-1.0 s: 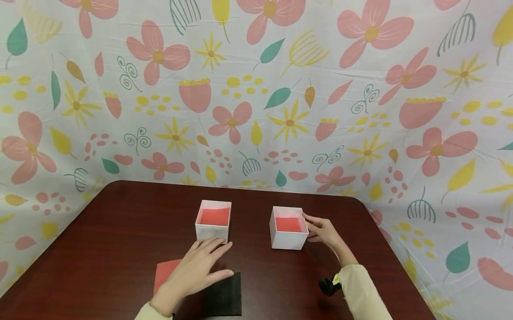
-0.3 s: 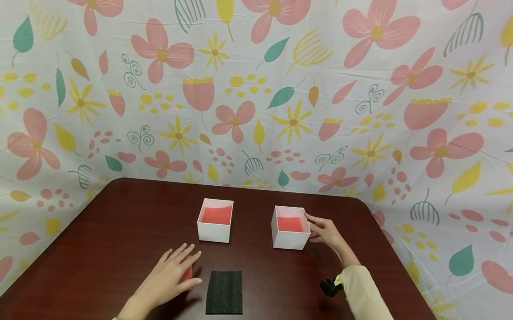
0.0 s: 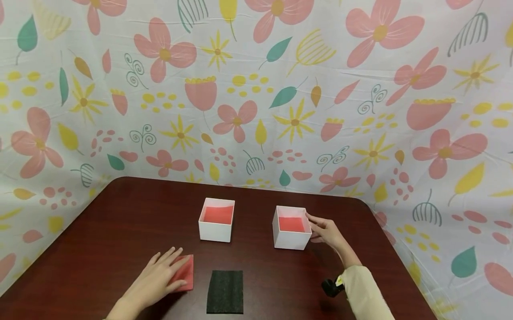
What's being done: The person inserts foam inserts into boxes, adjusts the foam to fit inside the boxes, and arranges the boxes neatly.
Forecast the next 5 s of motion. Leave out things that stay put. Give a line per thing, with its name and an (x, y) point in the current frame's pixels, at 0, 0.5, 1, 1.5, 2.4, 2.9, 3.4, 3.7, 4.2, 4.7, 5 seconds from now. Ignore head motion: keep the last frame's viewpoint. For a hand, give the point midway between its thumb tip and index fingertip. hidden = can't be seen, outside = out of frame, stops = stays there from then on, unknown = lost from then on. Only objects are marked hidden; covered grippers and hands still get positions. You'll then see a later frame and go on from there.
red foam square: (183, 274) (183, 274) (178, 274) (177, 274) (178, 273) (189, 266) (211, 258) (221, 254) (237, 240) (256, 228) (267, 225)
left hand: (197, 270) (185, 275) (183, 276) (185, 274) (187, 265) (195, 257) (210, 251) (220, 246) (235, 234) (253, 222) (265, 218)

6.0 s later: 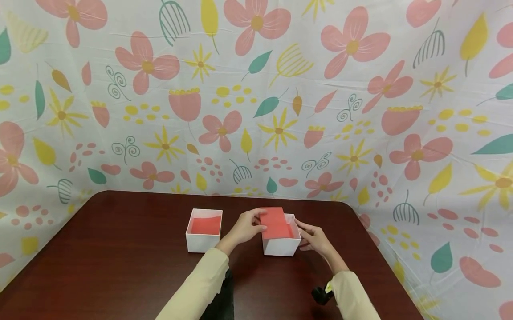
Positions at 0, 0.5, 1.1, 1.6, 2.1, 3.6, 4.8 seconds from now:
red foam square: (274, 223) (277, 225) (281, 226) (281, 226) stops
left hand: (276, 219) (278, 219) (283, 222) (285, 223) (293, 236) (287, 247) (306, 239)

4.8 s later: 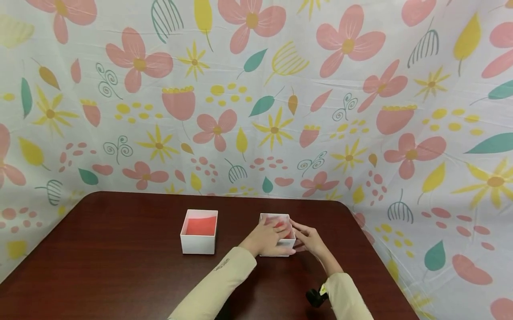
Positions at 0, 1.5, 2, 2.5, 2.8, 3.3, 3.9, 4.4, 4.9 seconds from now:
black foam square: (224, 311) (224, 311) (224, 311) (224, 311) (207, 311) (207, 312) (209, 312) (216, 306) (226, 278)
left hand: (301, 239) (243, 271) (221, 291) (215, 302) (215, 303) (215, 303) (218, 303) (221, 295) (228, 270)

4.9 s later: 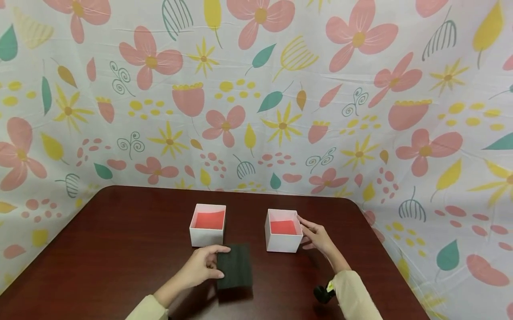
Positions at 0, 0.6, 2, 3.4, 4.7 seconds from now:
black foam square: (234, 268) (249, 241) (281, 218) (287, 223) (285, 222)
left hand: (236, 264) (251, 237) (286, 213) (300, 226) (299, 236)

